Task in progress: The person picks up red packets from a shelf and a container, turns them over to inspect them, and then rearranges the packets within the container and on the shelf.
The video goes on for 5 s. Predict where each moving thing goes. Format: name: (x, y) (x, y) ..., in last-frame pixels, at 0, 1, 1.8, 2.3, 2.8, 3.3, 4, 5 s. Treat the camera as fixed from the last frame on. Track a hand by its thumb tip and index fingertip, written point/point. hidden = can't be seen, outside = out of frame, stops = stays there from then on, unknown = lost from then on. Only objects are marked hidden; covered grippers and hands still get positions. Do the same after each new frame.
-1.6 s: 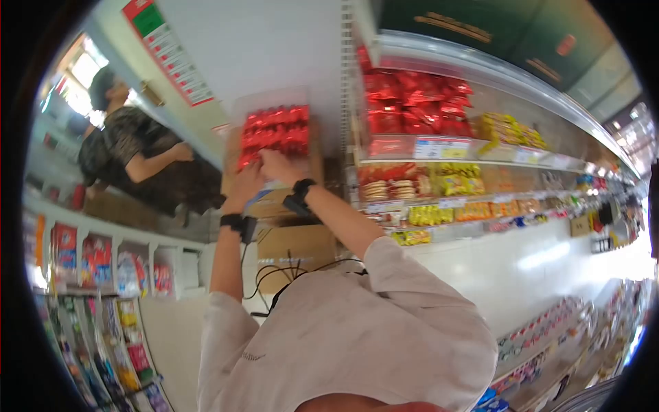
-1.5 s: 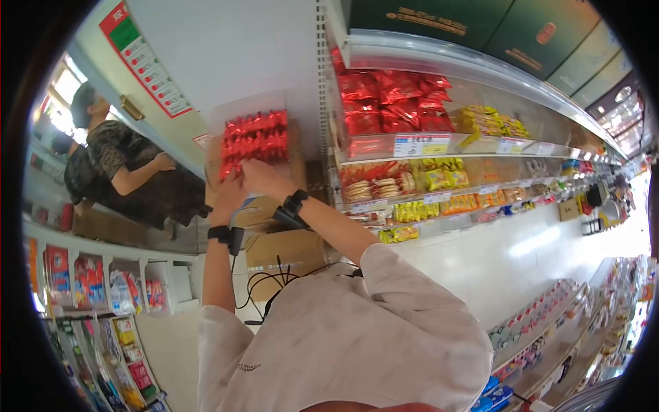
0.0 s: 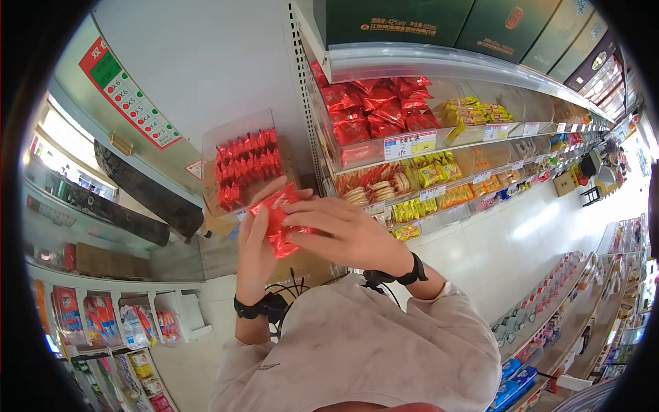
red foil packet: (280, 220) (256, 226) (232, 223) (257, 203) (290, 199) (302, 203) (291, 200) (293, 199)
red foil packet: hidden (378, 88) (249, 225) (260, 207) (292, 204) (303, 208) (292, 204) (293, 202)
left hand: (265, 204)/(284, 180) (242, 216)/(252, 194) (237, 218)/(226, 198) (170, 190)/(178, 173) (161, 136)/(161, 132) unknown
right hand: (309, 251)/(291, 233) (376, 94)/(386, 60) (258, 235)/(254, 188) (261, 218)/(261, 191) (291, 213)/(294, 192) (301, 217)/(308, 193) (290, 215)/(298, 187) (290, 211)/(298, 188)

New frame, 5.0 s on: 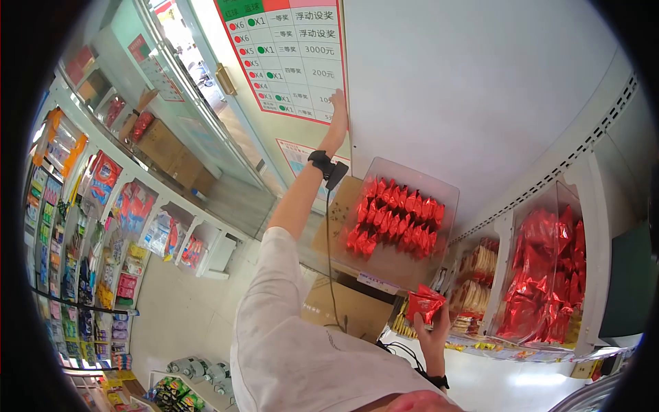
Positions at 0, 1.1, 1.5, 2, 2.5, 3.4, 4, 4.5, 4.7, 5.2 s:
red foil packet: (424, 305) (430, 313) (427, 310) (428, 310) (424, 307) (424, 308) (418, 301) (368, 335) (353, 342) (359, 372)
red foil packet: (422, 308) (427, 316) (424, 313) (426, 313) (423, 310) (423, 310) (417, 307) (374, 345) (367, 353) (368, 378)
pale green door with posters: hidden (290, 117) (287, 118) (279, 117) (278, 117) (274, 116) (275, 124) stops
right hand: (414, 316)/(435, 298) (418, 325)/(439, 309) (417, 322)/(439, 307) (419, 322)/(438, 306) (415, 319)/(434, 303) (417, 319)/(433, 302) (414, 321)/(431, 296) (379, 355)/(395, 335) (385, 363)/(399, 350) (374, 387)/(387, 381)

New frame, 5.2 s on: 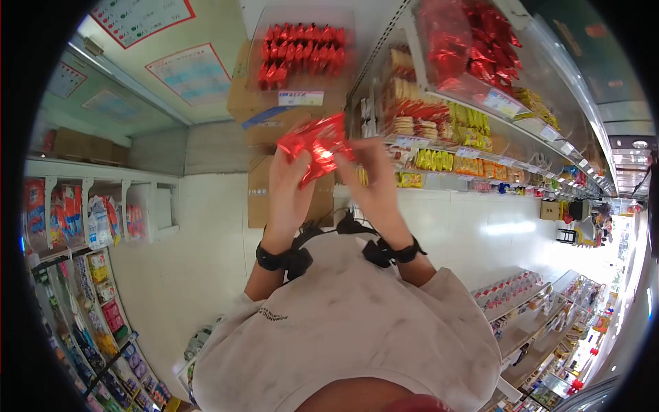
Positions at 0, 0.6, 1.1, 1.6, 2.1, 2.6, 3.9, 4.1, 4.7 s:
red foil packet: (309, 144) (354, 144) (376, 145) (402, 143) (382, 144) (345, 144) (365, 148) (357, 143) (303, 141)
red foil packet: (323, 149) (357, 151) (378, 151) (406, 149) hidden hidden hidden hidden hidden
red foil packet: hidden hidden (512, 67) (511, 139) (397, 148) (357, 155) hidden hidden hidden
red foil packet: hidden hidden hidden hidden hidden hidden (396, 138) (385, 136) (327, 144)
left hand: (297, 148)/(305, 121) (364, 148)/(341, 113) (391, 152)/(362, 116) (415, 150)/(392, 110) (367, 141)/(379, 117) (355, 163)/(339, 130) (379, 152)/(355, 120) (374, 152)/(348, 119) (300, 137)/(286, 118)
right hand: (336, 162)/(347, 150) (536, 92)/(539, 86) (514, 67)/(515, 58) (511, 146)/(530, 140) (406, 184)/(416, 159) (518, 89)/(523, 78) (426, 143)/(419, 111) (414, 145)/(409, 107) (330, 159)/(333, 126)

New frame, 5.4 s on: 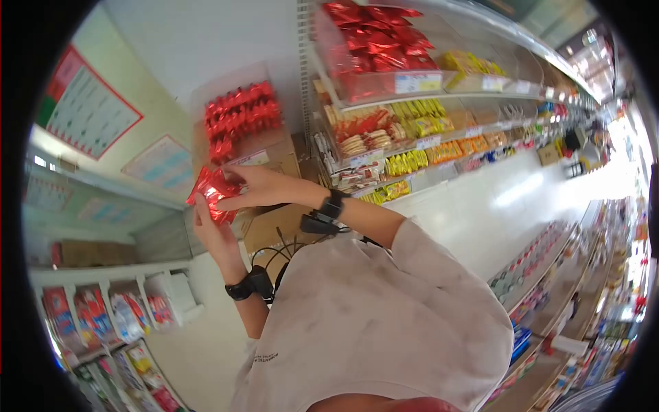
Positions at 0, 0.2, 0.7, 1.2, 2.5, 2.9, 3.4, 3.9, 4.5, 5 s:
red foil packet: (214, 192) (217, 173) (224, 135) (229, 137) (235, 138) (236, 145) hidden hidden hidden hidden
red foil packet: (220, 192) (223, 173) (229, 133) (235, 138) (245, 134) (244, 140) (245, 139) (246, 139) (252, 128) (254, 124)
left hand: (197, 198)/(207, 185) (202, 180)/(215, 168) (210, 130)/(220, 132) (237, 133)/(229, 128) (232, 138)/(223, 131) (227, 141)/(222, 132) (228, 134)/(221, 128) (232, 141)/(229, 130) (242, 144)/(231, 137) (233, 138)/(224, 133)
right hand: (224, 208)/(221, 175) (225, 192)/(220, 166) (221, 144)/(229, 125) (233, 159)/(245, 118) (238, 151)/(252, 143) (247, 153)/(253, 140) (245, 149)/(254, 135) (253, 144)/(257, 130) (247, 141)/(260, 121) (249, 139)/(263, 120)

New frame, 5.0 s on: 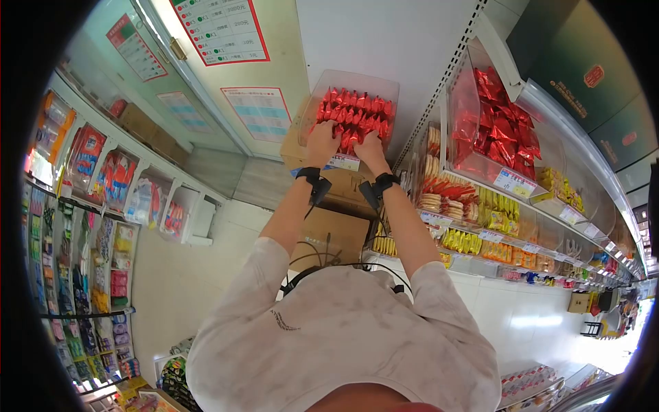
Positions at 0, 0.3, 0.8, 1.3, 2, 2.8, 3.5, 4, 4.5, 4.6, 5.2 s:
red foil packet: hidden hidden hidden hidden hidden (530, 149) (526, 137) (473, 200) (410, 194) (403, 194) (375, 203)
left hand: (341, 132)/(335, 122) (342, 137)/(336, 131) (348, 138)/(334, 130) (346, 134)/(332, 127) (352, 128)/(349, 121) (373, 166)/(376, 159) (445, 198)/(444, 195) (454, 196)/(462, 177) (409, 179)/(415, 164) (396, 176)/(407, 163) (364, 183)/(381, 175)
right hand: (353, 141)/(373, 134) (349, 147)/(368, 134) (354, 133)/(371, 125) (365, 134)/(377, 118) (353, 151)/(363, 140) (527, 146)/(529, 144) (520, 142)/(523, 125) (481, 218)/(491, 192) (505, 151)/(501, 141) (501, 150)/(499, 139) (544, 138)/(546, 131)

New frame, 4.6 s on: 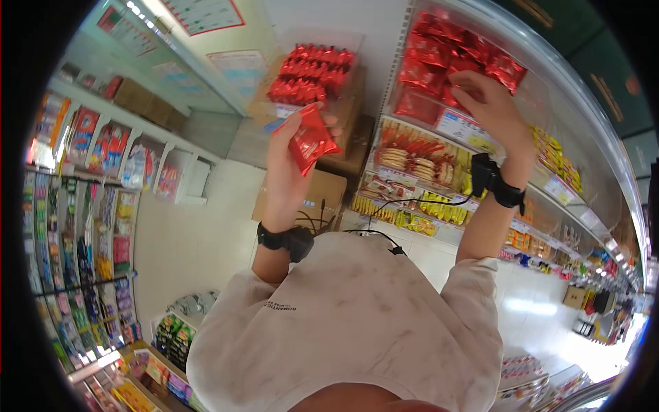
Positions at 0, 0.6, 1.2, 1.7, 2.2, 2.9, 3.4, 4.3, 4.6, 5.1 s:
red foil packet: (309, 138) (281, 149) (329, 139) (310, 136) (311, 157) (239, 130) (316, 68) (324, 92) (319, 94) (309, 97)
red foil packet: (463, 70) (473, 72) (438, 120) (354, 125) (325, 145) (244, 136) (325, 66) hidden hidden (318, 96)
left hand: (294, 118)/(319, 105) (265, 128)/(291, 120) (315, 139)/(320, 122) (292, 129)/(305, 121) (296, 133)/(316, 121) (231, 135)/(240, 121) (295, 99)/(298, 91) (314, 108)/(311, 93) (315, 109)/(317, 91) (312, 100)/(314, 88)
right hand: (455, 92)/(454, 79) (504, 69)/(509, 62) (477, 108)/(484, 93) (377, 105)/(377, 79) (310, 122)/(306, 101) (240, 148)/(256, 116) (306, 76)/(335, 58) (324, 95)/(329, 92) (319, 101)/(331, 93) (312, 150)/(309, 136)

